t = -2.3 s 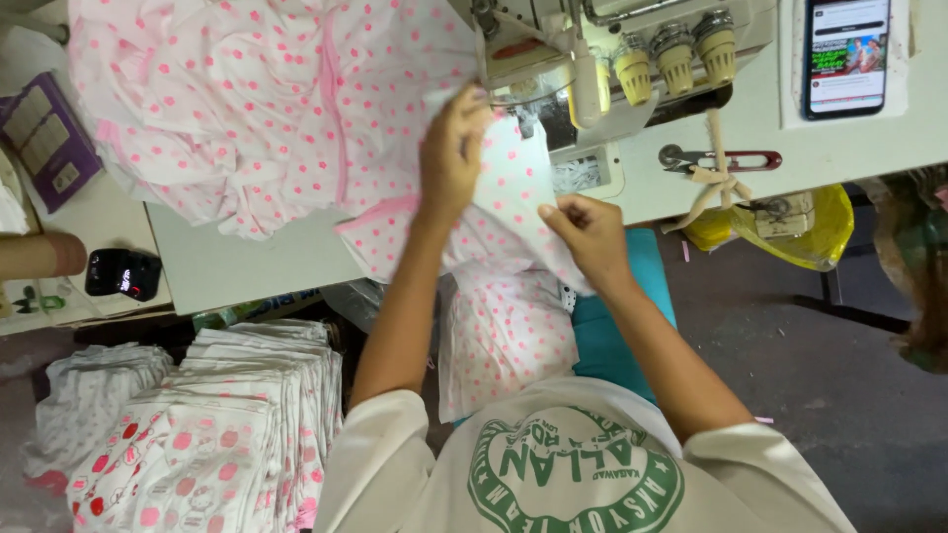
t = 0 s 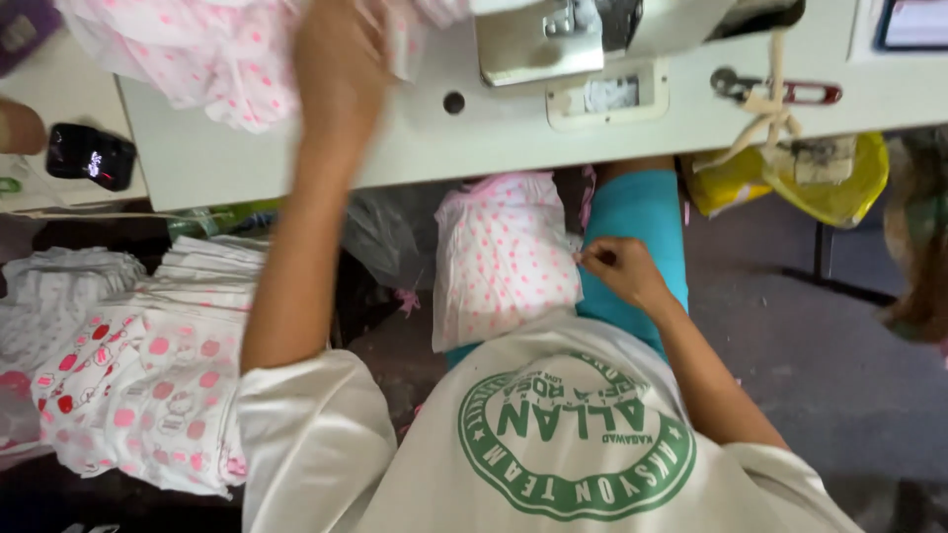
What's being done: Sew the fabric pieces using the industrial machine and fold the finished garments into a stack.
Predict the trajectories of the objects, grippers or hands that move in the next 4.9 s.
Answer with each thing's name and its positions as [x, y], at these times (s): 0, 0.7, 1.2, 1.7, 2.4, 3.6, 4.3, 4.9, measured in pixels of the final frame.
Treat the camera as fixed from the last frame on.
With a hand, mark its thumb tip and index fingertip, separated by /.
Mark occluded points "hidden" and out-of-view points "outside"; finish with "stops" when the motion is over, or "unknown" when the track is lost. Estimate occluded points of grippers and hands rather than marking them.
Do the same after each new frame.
white pink-dotted garment with pink trim: [507, 264] [516, 274] [509, 271] [502, 257] [405, 272] [478, 212] [478, 120] [483, 93]
right hand: [584, 261]/[586, 267] [576, 227]/[573, 224] [546, 192]/[548, 185] [522, 230]/[523, 220] [511, 282]/[513, 270] [606, 248]/[619, 241] [580, 114]/[580, 117] [553, 108]/[557, 120]

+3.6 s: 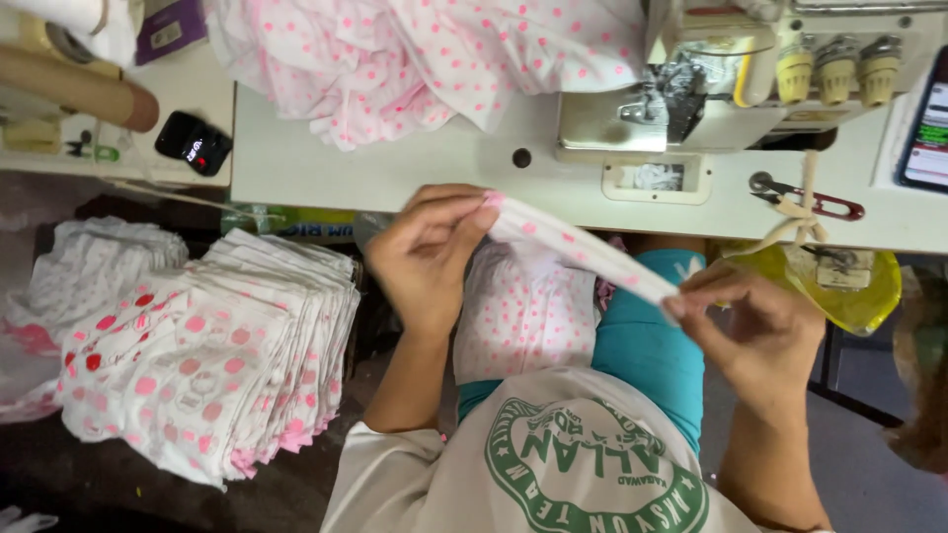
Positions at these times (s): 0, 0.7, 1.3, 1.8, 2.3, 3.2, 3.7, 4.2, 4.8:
white pink-dotted garment with pink trim: [570, 252] [549, 179] [556, 158] [526, 121] [511, 97] [506, 32] [443, 59] [374, 63] [374, 63]
left hand: [498, 209]/[490, 204] [631, 144]/[634, 129] [588, 71]/[583, 43] [523, 99]/[505, 48] [603, 76]/[597, 23] outside [444, 36]/[428, 30] [564, 274]/[566, 273] [558, 304]/[558, 301]
right hand: [673, 306]/[688, 301] [642, 189]/[640, 192] [618, 180]/[619, 190] [610, 194]/[607, 209] [627, 175]/[619, 192] [710, 276]/[703, 307] [634, 291]/[636, 311] [628, 317]/[625, 322] [565, 257]/[574, 252]

